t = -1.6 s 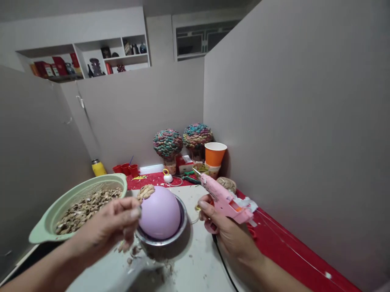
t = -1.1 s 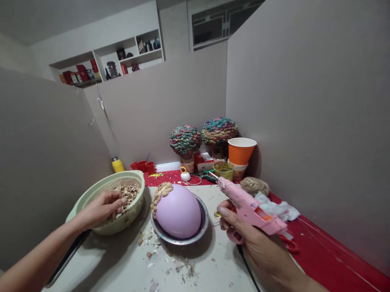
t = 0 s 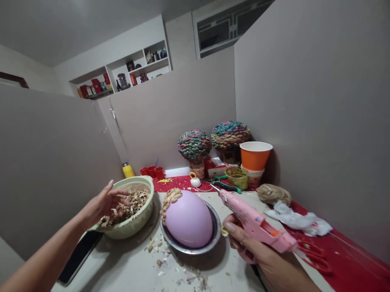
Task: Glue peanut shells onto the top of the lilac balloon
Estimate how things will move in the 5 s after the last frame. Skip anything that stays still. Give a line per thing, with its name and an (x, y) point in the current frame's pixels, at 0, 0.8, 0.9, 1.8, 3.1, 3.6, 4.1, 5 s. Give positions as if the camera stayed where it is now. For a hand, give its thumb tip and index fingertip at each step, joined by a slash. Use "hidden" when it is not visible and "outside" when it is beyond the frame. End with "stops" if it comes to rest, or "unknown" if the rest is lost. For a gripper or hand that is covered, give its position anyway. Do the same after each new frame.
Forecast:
pink hot glue gun: (255, 222) (252, 226) (251, 225) (240, 245) (260, 242) (267, 238) (265, 251) (234, 244)
peanut shell half: (224, 231) (224, 237) (223, 237) (217, 265) (218, 262) (223, 286) (200, 239) (213, 249)
left hand: (117, 181)/(130, 196) (152, 253)/(165, 272) (167, 274)/outside (219, 255)/(218, 249) (219, 261)/(217, 248) (223, 291)/(220, 267) (201, 238)/(198, 229) (215, 254)/(208, 248)
right hand: (226, 221)/(224, 225) (222, 224)/(223, 233) (224, 226)/(221, 231) (218, 257)/(228, 268) (226, 241)/(240, 257) (233, 232)/(229, 231) (233, 251)/(229, 249) (216, 255)/(225, 259)

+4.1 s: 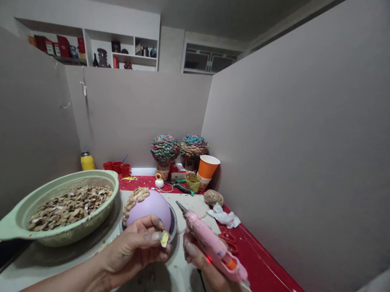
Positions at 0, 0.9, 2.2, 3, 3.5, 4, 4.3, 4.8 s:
pink hot glue gun: (210, 243) (190, 240) (198, 247) (198, 254) (196, 252) (195, 250) stops
peanut shell half: (165, 238) (173, 247) (176, 255) (177, 256) (168, 245) (133, 198) (141, 209) (153, 227)
left hand: (166, 238)/(163, 229) (175, 251)/(168, 246) (179, 253)/(172, 245) (179, 259)/(169, 245) (173, 251)/(159, 236) (132, 200)/(132, 200) (132, 207)/(135, 209) (135, 207)/(137, 209)
right hand: (187, 246)/(184, 244) (175, 252)/(181, 255) (176, 250)/(180, 258) (178, 252)/(180, 258) unknown

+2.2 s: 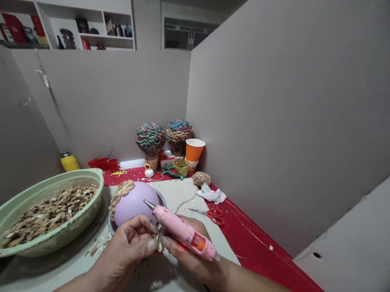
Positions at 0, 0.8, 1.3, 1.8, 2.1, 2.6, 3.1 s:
pink hot glue gun: (182, 232) (182, 238) (182, 236) (181, 234) (179, 234) (178, 235) (193, 239)
peanut shell half: (160, 244) (161, 245) (150, 237) (112, 196) (120, 206) (134, 222) (151, 243)
left hand: (160, 243)/(156, 235) (161, 249)/(153, 236) (154, 242)/(141, 229) (111, 198)/(111, 198) (115, 204)/(117, 206) (117, 205)/(119, 206) (150, 245)/(142, 238)

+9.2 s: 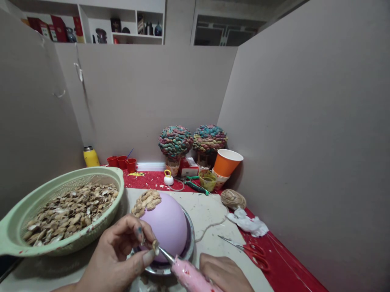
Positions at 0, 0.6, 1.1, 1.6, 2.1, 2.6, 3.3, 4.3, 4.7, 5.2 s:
pink hot glue gun: hidden hidden (196, 279) (194, 281) (193, 281) (193, 282) (192, 282) (212, 240) (201, 246) (201, 246)
lilac balloon with glued shells: (161, 221) (161, 221) (161, 221) (161, 221) (161, 221) (161, 221) (161, 221) (161, 221) (161, 221) (160, 229)
peanut shell half: (155, 247) (155, 244) (157, 246) (156, 246) (155, 244) (154, 244) (153, 244) (110, 199) (113, 197) (124, 200)
left hand: (151, 250)/(140, 246) (151, 249)/(139, 245) (153, 250)/(143, 249) (154, 249)/(144, 247) (151, 246)/(140, 244) (151, 245)/(139, 244) (152, 245)/(141, 242) (105, 200)/(94, 199) (106, 200)/(96, 199) (121, 201)/(111, 199)

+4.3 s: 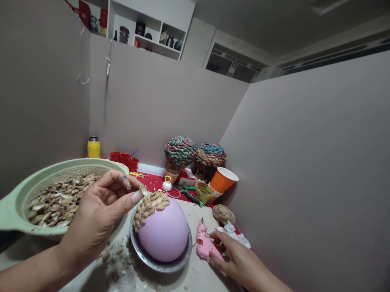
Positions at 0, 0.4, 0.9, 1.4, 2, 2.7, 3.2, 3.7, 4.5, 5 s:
lilac balloon with glued shells: (162, 228) (162, 228) (161, 229) (168, 227) (169, 229) (171, 229) (169, 230) stops
peanut shell half: (143, 191) (144, 190) (149, 195) (156, 207) (161, 210) (167, 214) (170, 218) stops
left hand: (142, 191)/(131, 188) (142, 191)/(131, 188) (150, 195)/(139, 192) (155, 210)/(152, 210) (165, 219)/(175, 217) (164, 219)/(174, 215) (161, 201)/(161, 191) (161, 206)/(162, 195) (164, 209)/(165, 197) (163, 209)/(166, 197)
right hand: (214, 255)/(210, 241) (176, 234)/(174, 191) (172, 248)/(163, 188) (184, 232)/(177, 184) (182, 239)/(177, 187) (182, 241)/(177, 189) (188, 239)/(178, 190) (184, 224)/(175, 223) (180, 221)/(171, 222) (180, 223)/(171, 224)

